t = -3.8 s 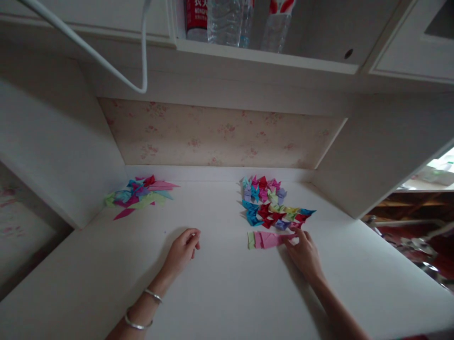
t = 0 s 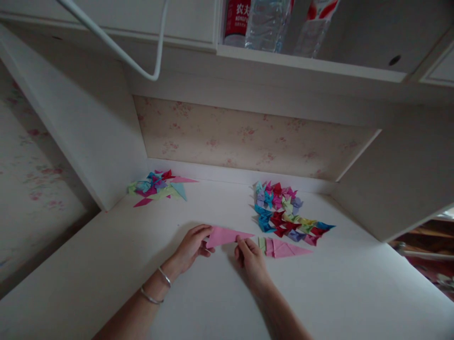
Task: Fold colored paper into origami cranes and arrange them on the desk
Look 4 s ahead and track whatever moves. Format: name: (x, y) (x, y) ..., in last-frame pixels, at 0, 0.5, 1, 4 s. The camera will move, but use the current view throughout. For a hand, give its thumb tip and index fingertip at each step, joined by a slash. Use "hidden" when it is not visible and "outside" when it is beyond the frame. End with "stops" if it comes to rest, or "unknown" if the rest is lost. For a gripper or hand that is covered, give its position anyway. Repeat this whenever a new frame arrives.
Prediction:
pink folded paper triangle: (224, 236) (225, 236) (228, 238) (292, 251)
left hand: (214, 229)/(216, 232) (216, 232)/(216, 236) (218, 235)/(217, 242) (277, 231)/(272, 236)
right hand: (238, 236)/(237, 253) (241, 235)/(239, 247) (243, 234)/(241, 247) (232, 250)/(227, 258)

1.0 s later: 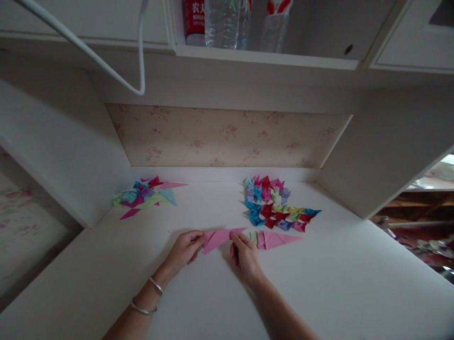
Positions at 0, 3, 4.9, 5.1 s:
pink folded paper triangle: (218, 238) (283, 241) stops
pink folded paper triangle: (170, 185) (170, 185) hidden (180, 182)
left hand: (207, 236)/(208, 243) (265, 223)/(261, 229) (210, 246)/(199, 252) (212, 239)/(200, 249)
right hand: (232, 232)/(232, 245) (224, 249)/(220, 257) unknown

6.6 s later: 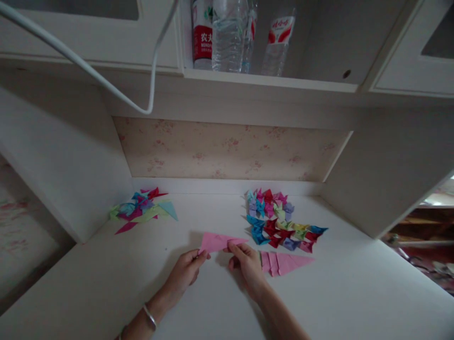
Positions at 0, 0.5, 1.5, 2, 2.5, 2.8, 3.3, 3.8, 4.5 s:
pink folded paper triangle: (216, 243) (217, 242) (218, 243) (219, 243) (218, 244) (218, 243) (240, 234) (298, 260) (296, 265)
left hand: (208, 251)/(209, 259) (209, 252)/(209, 260) (211, 254)/(210, 263) (214, 258)/(212, 261) (214, 258)/(212, 260) (215, 259)/(212, 260) (212, 257)/(210, 258) stops
right hand: (232, 241)/(228, 249) (235, 239)/(231, 246) (237, 239)/(234, 245) (237, 238)/(234, 245) (238, 238)/(234, 246) (238, 238)/(235, 246) (263, 240)/(260, 248) (316, 252)/(317, 261) (309, 259)/(324, 260)

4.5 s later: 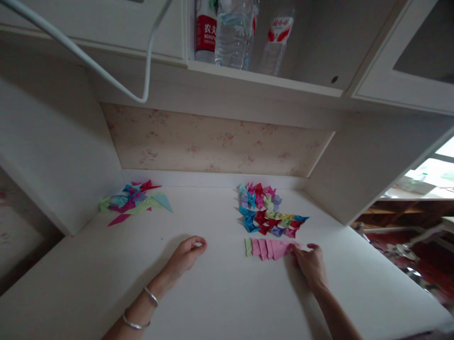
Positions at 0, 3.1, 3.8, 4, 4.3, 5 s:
light blue folded paper triangle: (162, 201) hidden (213, 231) stops
right hand: (293, 243)/(305, 243) (209, 236)/(206, 243) (222, 231)/(218, 243) (221, 231)/(217, 244) (218, 234)/(216, 245) (216, 235)/(213, 243)

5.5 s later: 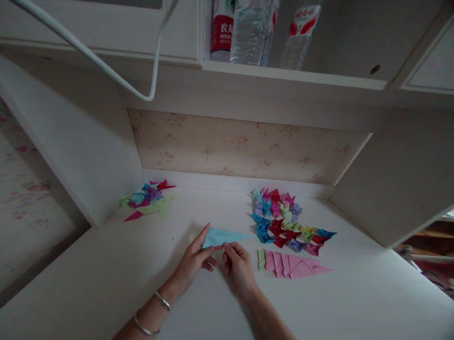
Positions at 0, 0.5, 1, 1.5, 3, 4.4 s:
left hand: (215, 245)/(206, 225) (216, 247)/(206, 225) (216, 248)/(206, 226) (215, 249)/(208, 226) (207, 241)/(206, 243) (204, 236)/(203, 238)
right hand: (225, 241)/(221, 249) (226, 242)/(220, 249) (226, 242)/(221, 250) (226, 242)/(220, 249) (225, 243)/(225, 252) (219, 249)/(215, 259)

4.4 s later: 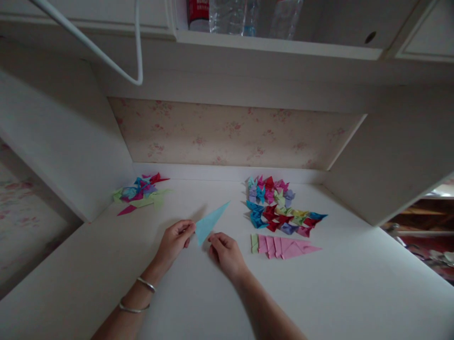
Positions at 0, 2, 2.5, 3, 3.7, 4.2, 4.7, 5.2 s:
light blue folded paper triangle: (209, 223) (302, 248) stops
light green origami pinwheel: (152, 199) (152, 199) (152, 199) (152, 199) (152, 199) (152, 199) (154, 206) (188, 206)
left hand: (196, 225)/(196, 227) (294, 238)/(295, 239) (292, 238)/(293, 238) (225, 224)/(224, 224) (187, 231)/(189, 233) (184, 230)/(189, 226) (185, 234)/(190, 232) (175, 219)/(175, 227)

